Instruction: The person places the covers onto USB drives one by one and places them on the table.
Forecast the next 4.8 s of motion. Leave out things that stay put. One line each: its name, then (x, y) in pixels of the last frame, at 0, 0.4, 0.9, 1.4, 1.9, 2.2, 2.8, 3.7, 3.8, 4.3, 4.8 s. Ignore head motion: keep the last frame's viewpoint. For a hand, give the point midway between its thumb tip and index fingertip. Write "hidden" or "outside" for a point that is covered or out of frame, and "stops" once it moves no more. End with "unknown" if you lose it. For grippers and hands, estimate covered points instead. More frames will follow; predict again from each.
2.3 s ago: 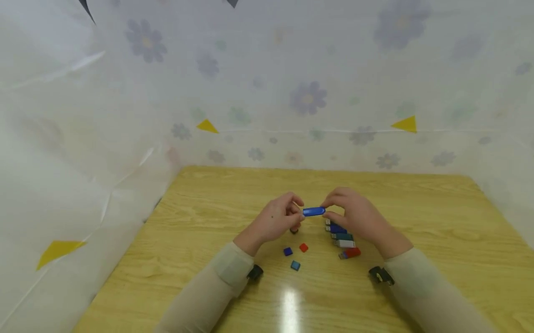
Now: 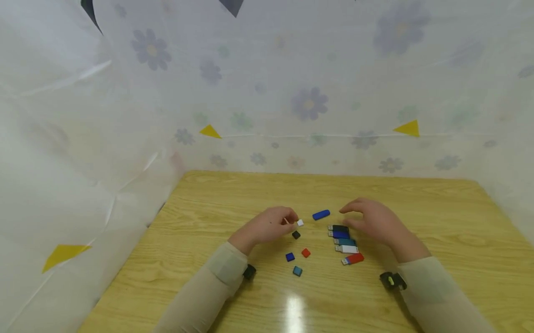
black USB drive: (339, 228) (339, 228) (339, 228) (339, 228) (339, 228) (339, 228) (339, 228) (337, 228) (337, 227) (333, 224) (324, 226)
left hand: (300, 225) (300, 231) (297, 238) (296, 236) (295, 235) (296, 232) (301, 232) stops
right hand: (344, 218) (343, 218) (345, 219) (346, 218) (346, 219) (348, 220) (347, 225) (346, 228) (346, 229) (341, 225) (332, 228)

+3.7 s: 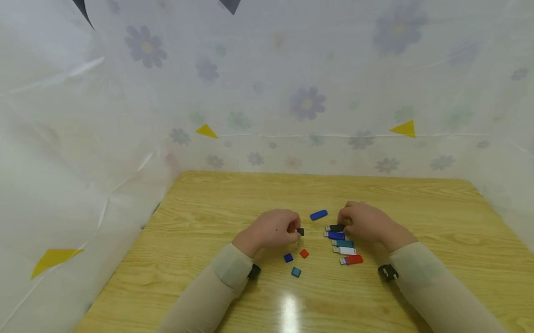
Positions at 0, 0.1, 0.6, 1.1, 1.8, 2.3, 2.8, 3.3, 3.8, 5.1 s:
black USB cap: (300, 231) (300, 230) (300, 227) (302, 229) (305, 230) (305, 224) (306, 220) (304, 219) (312, 215) (314, 220)
black USB drive: (335, 228) (335, 227) (331, 224) (322, 226) (316, 230) (315, 225) (316, 222) (315, 219) (322, 214) (323, 221)
left hand: (301, 233) (301, 233) (301, 231) (301, 233) (305, 234) (307, 227) (309, 223) (307, 221) stops
right hand: (344, 228) (344, 228) (339, 225) (331, 227) (325, 232) (325, 230) (325, 226) (324, 222) (331, 216) (332, 224)

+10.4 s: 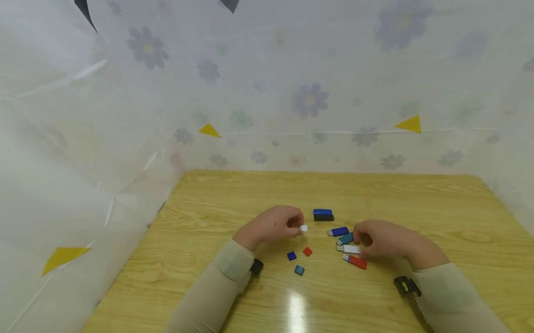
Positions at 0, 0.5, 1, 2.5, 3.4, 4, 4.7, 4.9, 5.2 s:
white USB cap: (304, 228) (304, 228) (304, 228) (316, 225) (317, 220) (315, 220) (322, 217) (325, 216) (324, 223)
white USB drive: (350, 249) (350, 249) (345, 242) (330, 223) (330, 219) (328, 219) (333, 219) (336, 216) (334, 222)
left hand: (305, 230) (305, 231) (305, 230) (318, 228) (319, 224) (317, 224) (314, 218) stops
right hand: (361, 250) (363, 250) (356, 239) (341, 227) (341, 223) (338, 223) (343, 222) stops

